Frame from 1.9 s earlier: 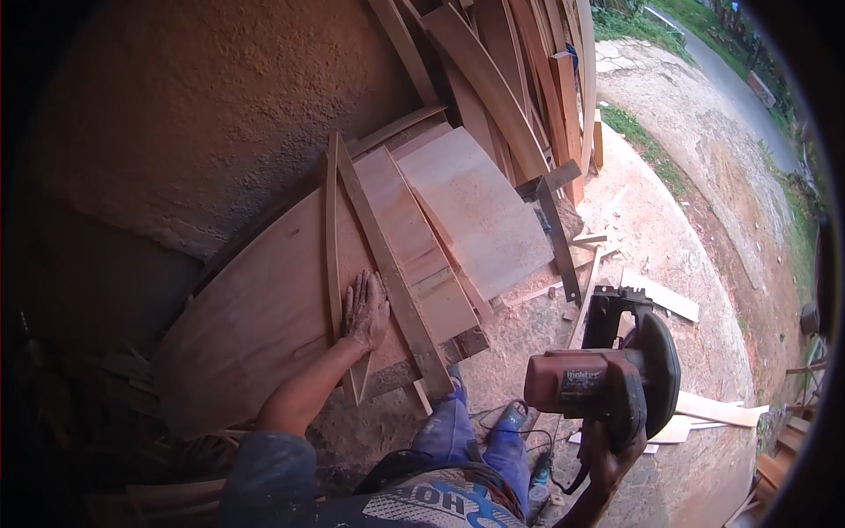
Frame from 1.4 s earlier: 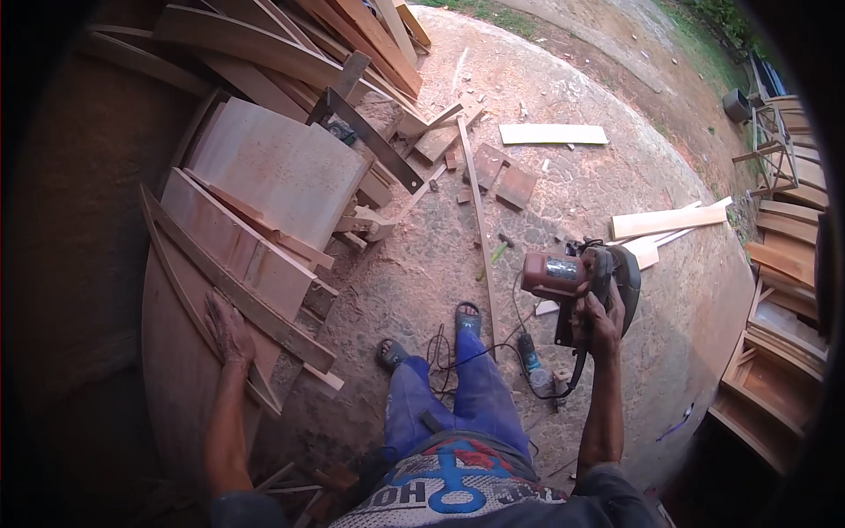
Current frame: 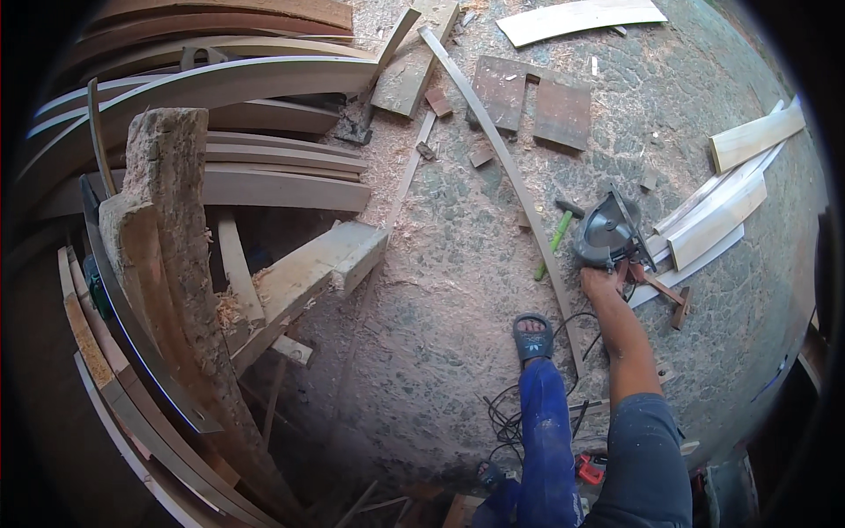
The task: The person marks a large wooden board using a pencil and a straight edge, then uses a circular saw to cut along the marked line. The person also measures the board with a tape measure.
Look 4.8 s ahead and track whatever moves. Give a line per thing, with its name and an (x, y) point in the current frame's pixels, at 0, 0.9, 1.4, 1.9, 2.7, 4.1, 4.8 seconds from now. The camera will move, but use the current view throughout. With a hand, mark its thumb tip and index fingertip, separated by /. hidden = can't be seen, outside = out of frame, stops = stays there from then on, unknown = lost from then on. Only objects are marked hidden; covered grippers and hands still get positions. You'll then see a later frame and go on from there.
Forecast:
circular saw: (610, 238) (604, 268) (604, 268) (604, 268) (604, 268) (604, 268) hidden
triangular wooden straight-edge jig: hidden (187, 469) (173, 522) outside outside outside outside
thin plywood offcut strip: (137, 436) (137, 436) hidden hidden hidden (111, 334) hidden
left hand: (184, 469)/(165, 454) (213, 486)/(185, 469) (201, 494)/(179, 473) outside/(218, 527) outside outside outside
right hand: (584, 279)/(584, 280) outside/(372, 497) outside outside (168, 385)/(142, 368) (148, 334)/(120, 301) outside

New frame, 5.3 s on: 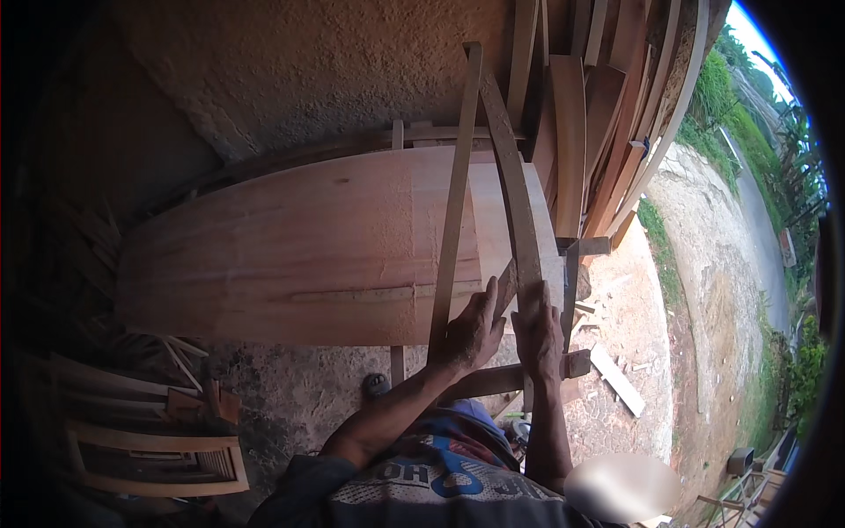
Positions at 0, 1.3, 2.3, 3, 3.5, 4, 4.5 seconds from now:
triangular wooden straight-edge jig: (499, 251) (249, 227) (246, 220) stops
green tape measure: hidden hidden (556, 270) (536, 342) (505, 385) (496, 385) (466, 378)
left hand: (503, 321)/(488, 276) (242, 265)/(240, 274) (397, 330)/(383, 312) (549, 355)/(539, 331) (507, 390)/(509, 378) (499, 369)/(505, 364) (464, 353)/(472, 365)
right hand: (516, 319)/(546, 286) (410, 287)/(416, 260) (550, 295)/(550, 265) (543, 344)/(532, 347) (568, 422)/(561, 425) (511, 412)/(502, 406) (524, 410)/(513, 402)

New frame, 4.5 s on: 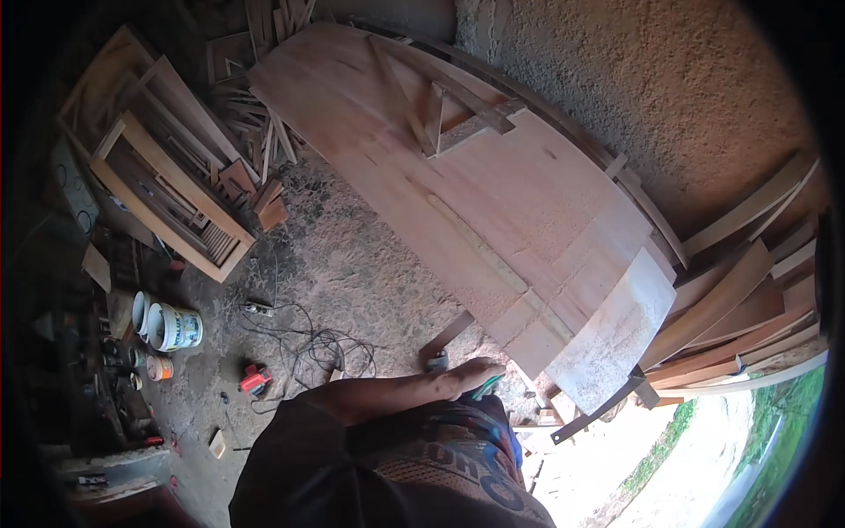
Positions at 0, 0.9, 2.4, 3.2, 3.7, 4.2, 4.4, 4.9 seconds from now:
green tape measure: (485, 387) (513, 377) (545, 406) (537, 410) (542, 409) (527, 379) (520, 380) (519, 382)
green pencil: hidden (602, 363) (641, 255) (657, 263) (651, 261) (624, 216) (616, 219) (641, 224)
left hand: (504, 368)/(499, 382) (523, 361)/(500, 331) (563, 380)/(555, 392) (553, 388)/(552, 388) (557, 386)/(556, 389) (549, 349)/(549, 351) (537, 349)/(537, 351) (524, 350)/(519, 354)
right hand: (487, 447)/(485, 433) (600, 382)/(600, 376) (633, 266)/(630, 273) (646, 268)/(643, 275) (644, 264)/(641, 274) (622, 223)/(617, 237) (616, 226)/(616, 238) (629, 224)/(614, 230)

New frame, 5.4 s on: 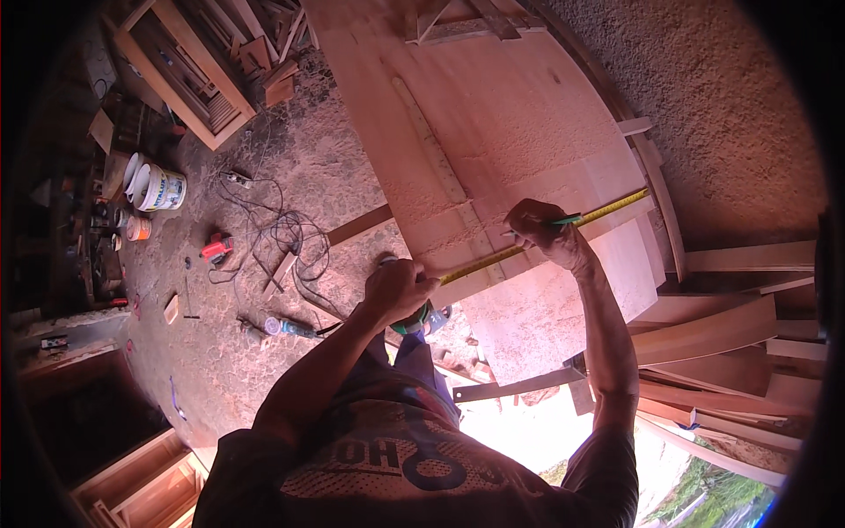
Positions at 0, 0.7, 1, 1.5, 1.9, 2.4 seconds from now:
green pencil: (560, 222) (506, 243) stops
right hand: (511, 224)/(512, 228) (479, 254)/(484, 257) (471, 260)/(475, 260) stops

